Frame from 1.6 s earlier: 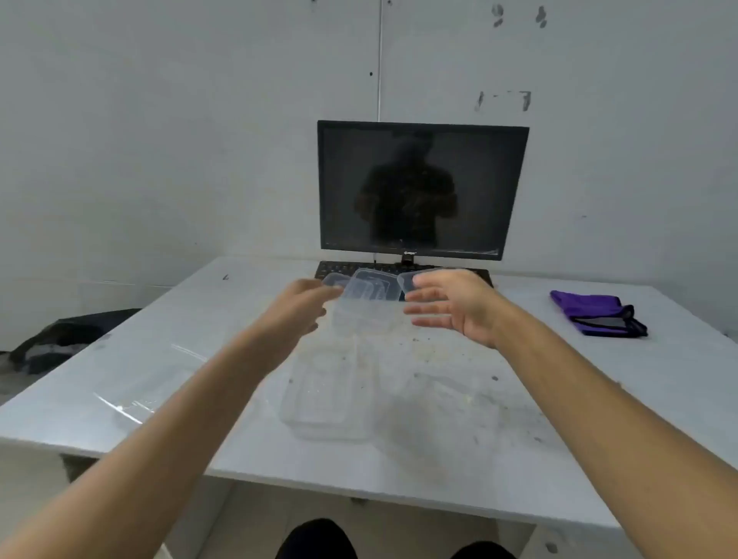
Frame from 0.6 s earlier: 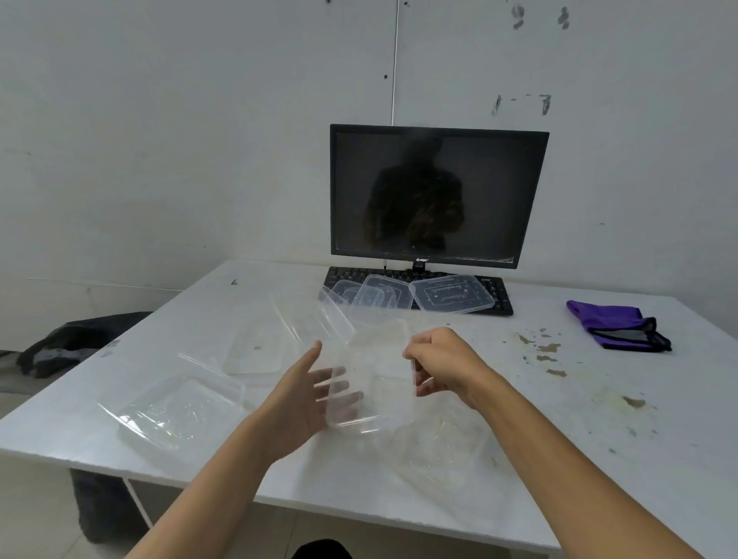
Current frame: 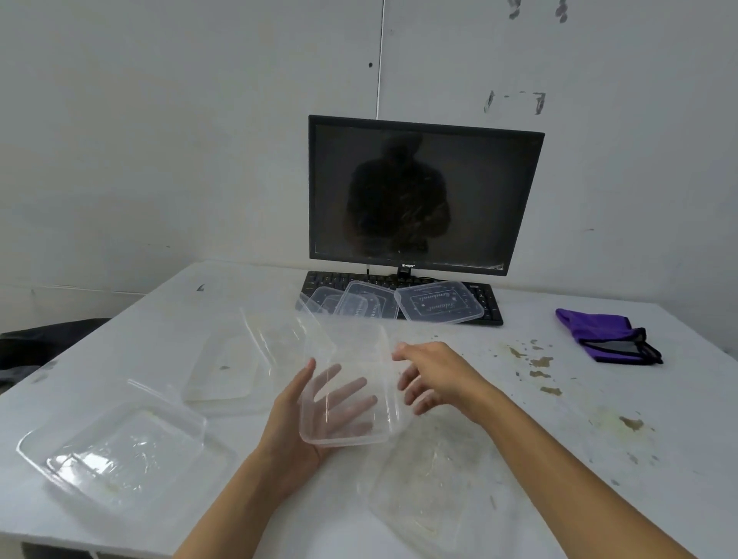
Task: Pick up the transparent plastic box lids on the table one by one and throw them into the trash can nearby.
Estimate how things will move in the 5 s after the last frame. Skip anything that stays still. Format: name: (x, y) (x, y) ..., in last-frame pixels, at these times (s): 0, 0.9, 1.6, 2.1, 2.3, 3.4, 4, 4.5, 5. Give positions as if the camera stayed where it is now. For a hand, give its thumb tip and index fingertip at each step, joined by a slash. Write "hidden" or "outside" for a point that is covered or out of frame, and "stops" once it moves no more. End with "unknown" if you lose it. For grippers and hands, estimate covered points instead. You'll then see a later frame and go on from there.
clear plastic box: (351, 384) (357, 373) (360, 375) (331, 392) (329, 397) (352, 433) (347, 454) (335, 483) (327, 436)
clear plastic lid: (439, 302) (438, 295) (393, 308) (323, 394) (323, 400) (352, 441) (348, 472) (336, 507) (327, 461)
left hand: (322, 362)/(349, 368) (323, 361)/(335, 353) (311, 355)/(335, 359) (308, 366)/(325, 360) (310, 368)/(313, 355) (312, 364)/(310, 334) (307, 363)/(329, 375) (293, 346)/(314, 371) (296, 411)/(306, 423)
right hand: (399, 349)/(393, 359) (439, 323)/(431, 310) (393, 332)/(387, 329) (394, 385)/(376, 395) (403, 390)/(375, 350) (380, 353)/(385, 307) (407, 334)/(362, 377) (370, 345)/(340, 396) (387, 331)/(345, 371)

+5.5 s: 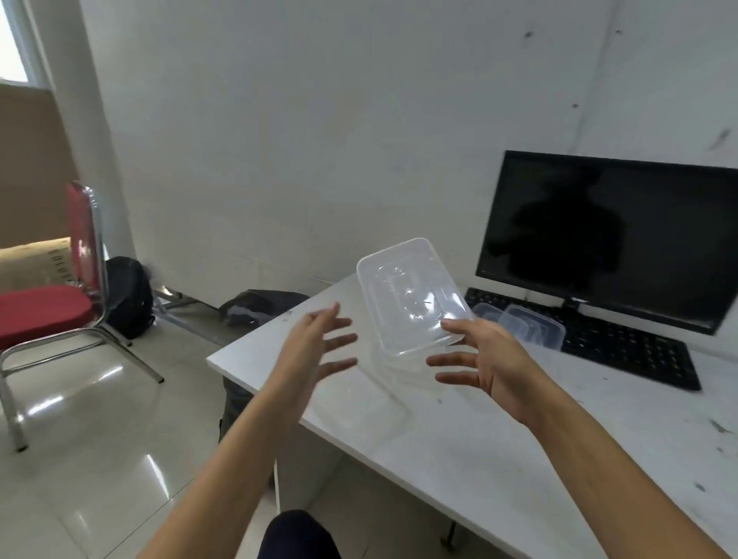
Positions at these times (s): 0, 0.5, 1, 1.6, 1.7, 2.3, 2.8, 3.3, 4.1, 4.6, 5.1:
clear plastic box: (413, 301) (304, 261) (294, 288) hidden hidden hidden hidden hidden hidden hidden hidden
clear plastic lid: (412, 294) (304, 259) (292, 287) hidden hidden hidden hidden hidden hidden hidden hidden
clear plastic box: (455, 330) (455, 330) (455, 330) (455, 330) (455, 330) (455, 330) (461, 336) (444, 319) (469, 358) (451, 351) (442, 333)
clear plastic lid: (534, 327) (534, 327) (534, 327) (534, 327) (534, 327) (534, 327) (534, 327) (534, 327) (530, 327) (511, 310) (442, 329)
black trash bag: (256, 317) (256, 317) (268, 342) (256, 317) (262, 308) stops
left hand: (337, 305)/(343, 311) (248, 301)/(242, 316) (256, 331)/(254, 337) (251, 299)/(246, 303) (253, 295)/(250, 298) (316, 348)/(279, 338) (350, 334)/(317, 310) (445, 304)/(448, 326) (467, 368)/(457, 358) (450, 357)/(431, 346) (444, 335)/(440, 340)
right hand: (441, 324)/(436, 326) (324, 252)/(334, 256) (294, 268)/(302, 264) (310, 275)/(305, 273) (327, 276)/(322, 277) (419, 350)/(415, 356) (429, 347)/(441, 330) (437, 335)/(442, 328) (546, 353)/(557, 368) (535, 318)/(534, 323) (442, 356)/(446, 350)

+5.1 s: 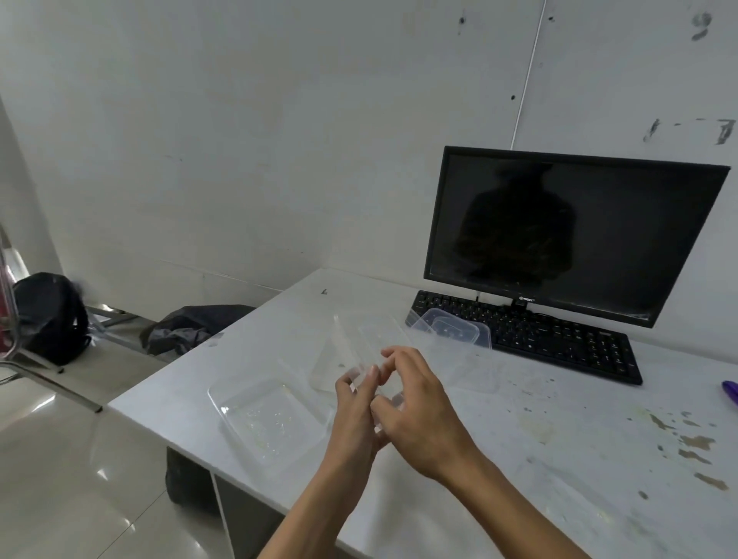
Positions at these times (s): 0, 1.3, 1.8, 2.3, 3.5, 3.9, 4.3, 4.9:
clear plastic box: (375, 360) (373, 370) (290, 337) (248, 278) hidden hidden hidden hidden
clear plastic lid: (378, 352) (373, 355) (295, 325) (255, 276) hidden hidden hidden hidden
black trash bag: (194, 330) (194, 330) (194, 330) (194, 330) (194, 353) (195, 326) stops
left hand: (376, 363)/(377, 364) (353, 398)/(366, 395) (268, 347)/(290, 358) (158, 304)/(168, 315) (193, 328)/(192, 327) (207, 304)/(212, 303) (338, 333)/(343, 330) (349, 341)/(347, 327)
right hand: (372, 389)/(377, 382) (401, 356)/(405, 339) (330, 345)/(325, 347) (266, 276)/(275, 274) (223, 306)/(219, 307) (274, 292)/(267, 294) (391, 321)/(379, 322) (460, 352)/(474, 353)

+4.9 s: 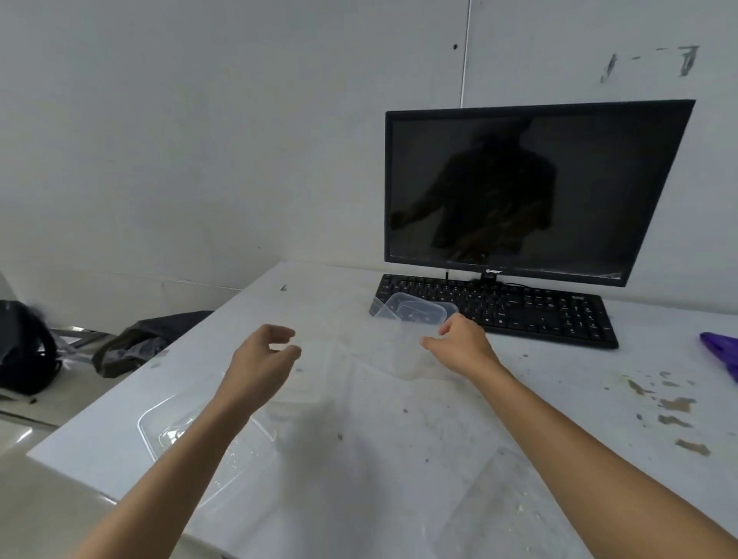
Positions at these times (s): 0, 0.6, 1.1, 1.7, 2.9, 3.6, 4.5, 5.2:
clear plastic box: (309, 375) (310, 371) (301, 348) (311, 346) (330, 338) (341, 328) (255, 309) (183, 306)
clear plastic lid: (415, 311) (408, 313) (417, 345) (411, 351) (342, 327) (345, 318) (264, 301) (196, 304)
black trash bag: (148, 342) (148, 342) (148, 342) (148, 342) (148, 342) (148, 342) (148, 342) (154, 359)
left hand: (294, 346)/(293, 330) (265, 359)/(255, 365) (263, 330)/(267, 347) (274, 342)/(280, 341) (311, 337)/(316, 326) (318, 348)/(328, 340) (173, 329)/(180, 322) (176, 348)/(125, 364)
right hand: (423, 340)/(439, 339) (421, 336)/(431, 338) (434, 334)/(446, 331) (395, 336)/(440, 311) (316, 359)/(337, 312) (366, 324)/(363, 328) (288, 305)/(287, 310) (181, 286)/(197, 283)

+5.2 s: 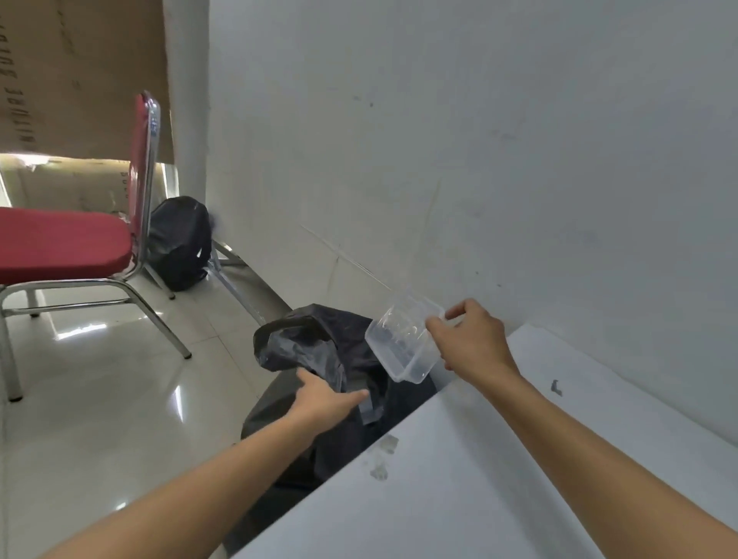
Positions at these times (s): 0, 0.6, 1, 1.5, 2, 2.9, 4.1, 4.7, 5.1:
black trash bag: (329, 386) (325, 402) (334, 386) stops
left hand: (363, 390)/(291, 367) (337, 368)/(324, 356) (387, 396)/(375, 390) outside outside unknown
right hand: (427, 317)/(443, 319) (383, 358)/(369, 350) (544, 389)/(522, 375) outside outside unknown

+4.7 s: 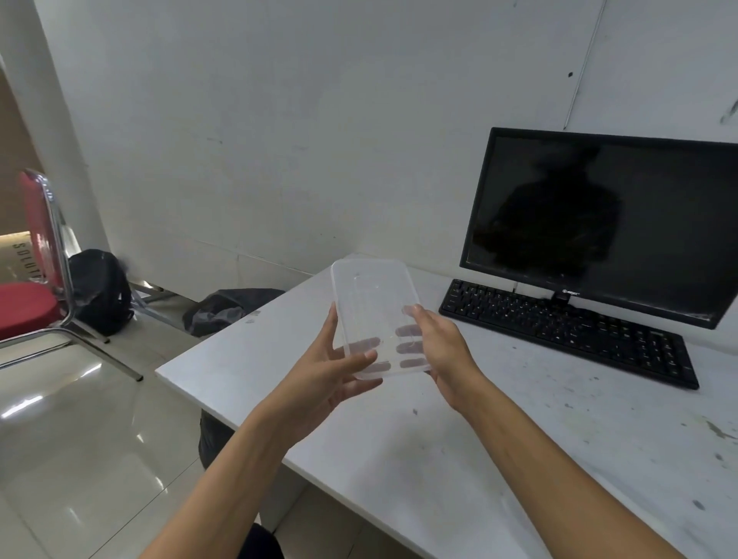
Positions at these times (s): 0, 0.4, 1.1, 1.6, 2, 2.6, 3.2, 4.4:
clear plastic lid: (376, 313) (353, 300) (288, 253) (254, 308) (252, 323) hidden hidden hidden
clear plastic box: (377, 322) (356, 308) (295, 260) (259, 319) (258, 335) hidden hidden hidden
clear plastic box: (452, 351) (452, 351) (452, 351) (452, 351) (452, 351) (452, 351) (452, 351) (387, 369)
clear plastic box: (590, 510) (590, 510) (590, 510) (590, 510) (590, 510) (590, 510) (590, 510) (497, 447)
black trash bag: (228, 313) (228, 313) (228, 313) (256, 351) (252, 336) (225, 311) stops
left hand: (380, 359)/(351, 298) (351, 345)/(336, 303) (229, 296)/(205, 307) (217, 314)/(215, 299) (227, 307)/(226, 292) (260, 271)/(259, 275) (407, 349)/(407, 345) (417, 365)/(414, 379)
right hand: (416, 304)/(399, 312) (385, 320)/(378, 330) (301, 247)/(310, 250) (264, 293)/(270, 293) (260, 305)/(262, 307) (332, 264)/(324, 264) (507, 359)/(494, 352) (501, 396)/(500, 393)

